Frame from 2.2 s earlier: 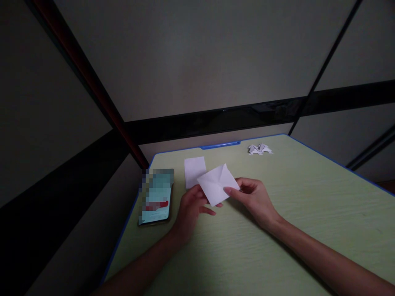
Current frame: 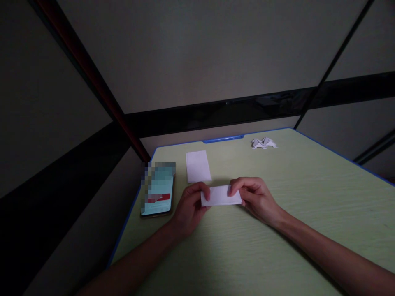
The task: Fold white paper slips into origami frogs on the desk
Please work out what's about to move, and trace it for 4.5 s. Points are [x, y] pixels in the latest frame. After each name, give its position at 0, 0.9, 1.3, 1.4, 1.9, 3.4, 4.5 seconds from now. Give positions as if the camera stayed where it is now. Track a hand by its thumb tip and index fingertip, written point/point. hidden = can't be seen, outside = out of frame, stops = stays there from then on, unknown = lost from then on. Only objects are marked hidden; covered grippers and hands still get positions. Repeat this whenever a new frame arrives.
left hand: [210, 197]/[205, 200] [212, 198]/[202, 206] [211, 201]/[202, 207] [210, 202]/[203, 206] [221, 203]/[205, 204] [215, 191]/[216, 206] [214, 186]/[217, 194]
right hand: [233, 192]/[230, 197] [235, 195]/[235, 204] [236, 197]/[237, 208] [236, 198]/[238, 208] [230, 198]/[239, 204] [223, 194]/[230, 201] [229, 186]/[234, 194]

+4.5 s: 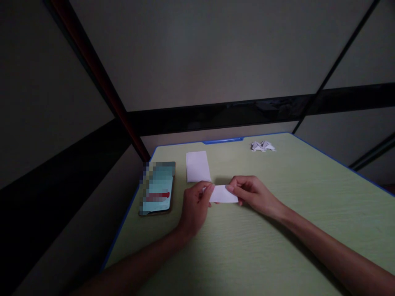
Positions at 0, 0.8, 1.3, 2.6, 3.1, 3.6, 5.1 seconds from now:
creased white paper slip: [221, 194] [247, 195] [245, 192] [241, 184] [235, 190] [225, 177] [231, 202]
left hand: [214, 186]/[216, 194] [227, 192]/[227, 200] [237, 205]/[235, 193] [235, 197]/[233, 196] [228, 188]/[228, 185] [205, 170]/[205, 175] [227, 185]/[223, 182]
right hand: [228, 186]/[233, 194] [252, 181]/[260, 192] [246, 180]/[254, 192] [242, 185]/[241, 189] [239, 190]/[241, 191] [247, 178]/[254, 188] [235, 189]/[239, 192]

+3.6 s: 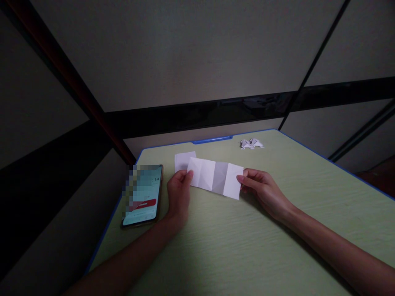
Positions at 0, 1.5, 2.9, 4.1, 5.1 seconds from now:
creased white paper slip: [215, 178] [221, 204] [226, 205] [225, 212] [224, 222]
left hand: [193, 173]/[194, 177] [217, 187]/[213, 184] [219, 189]/[219, 196] [220, 192]/[223, 198] [222, 196]/[218, 209]
right hand: [236, 177]/[244, 187] [225, 191]/[230, 192] [234, 180]/[229, 178] [241, 191]/[237, 194] [245, 198]/[233, 205]

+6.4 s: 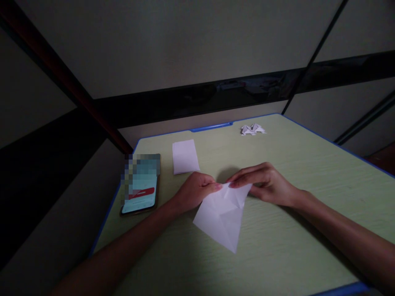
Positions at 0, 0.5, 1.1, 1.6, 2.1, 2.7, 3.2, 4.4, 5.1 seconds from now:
creased white paper slip: [223, 212] [226, 212] [225, 214] [229, 214] [232, 206] [236, 208] [232, 210] [226, 202] [224, 199]
left hand: [222, 185]/[212, 197] [224, 187]/[221, 197] [224, 186]/[216, 198] [224, 186]/[224, 197] [224, 188]/[221, 195] [226, 187]/[220, 196] [223, 183]/[220, 194] [223, 183]/[218, 193] [220, 182]/[219, 187]
right hand: [241, 185]/[231, 192] [239, 183]/[232, 184] [237, 185]/[228, 189] [235, 185]/[225, 189] [236, 180]/[229, 182] [229, 195]/[222, 184] [226, 187]/[228, 189] [232, 179]/[228, 182] [242, 184]/[221, 180]

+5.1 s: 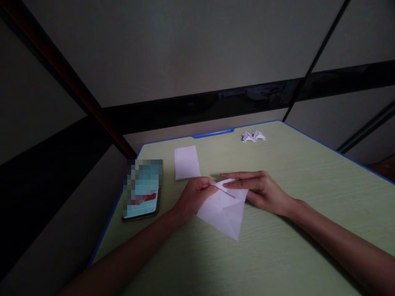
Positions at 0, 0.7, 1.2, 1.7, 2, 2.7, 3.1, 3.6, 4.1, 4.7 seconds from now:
creased white paper slip: [224, 206] [225, 210] [226, 210] [230, 211] [230, 210] [229, 211] [227, 212] [227, 212] [221, 202] [233, 207]
left hand: [220, 189]/[219, 194] [221, 185]/[216, 199] [220, 187]/[218, 201] [226, 195]/[221, 206] [224, 194]/[222, 205] [224, 192]/[222, 205] [223, 191]/[219, 207] [222, 190]/[212, 206] [216, 180]/[212, 192] [223, 187]/[217, 201]
right hand: [242, 191]/[221, 187] [241, 193]/[221, 192] [232, 187]/[228, 185] [229, 189]/[231, 195] [228, 187]/[231, 195] [228, 185]/[233, 193] [228, 189]/[233, 193] [230, 184]/[238, 194] [236, 171]/[231, 176] [236, 178]/[229, 179]

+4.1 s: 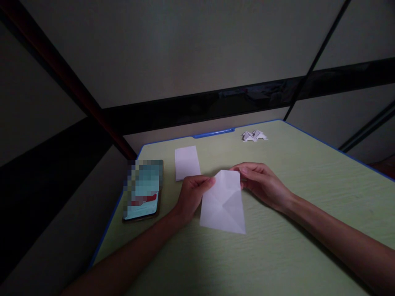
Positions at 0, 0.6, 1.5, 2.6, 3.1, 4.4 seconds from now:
creased white paper slip: [223, 202] [235, 208] [234, 210] [231, 210] [229, 198] [226, 198]
left hand: [217, 180]/[213, 192] [225, 187]/[219, 201] [226, 188]/[222, 201] [221, 192]/[222, 195] [218, 180]/[218, 188] [217, 180]/[216, 187]
right hand: [237, 171]/[232, 176] [237, 178]/[230, 179] [232, 191]/[236, 191] [229, 184]/[229, 190] [230, 181]/[231, 185] [240, 179]/[228, 171]

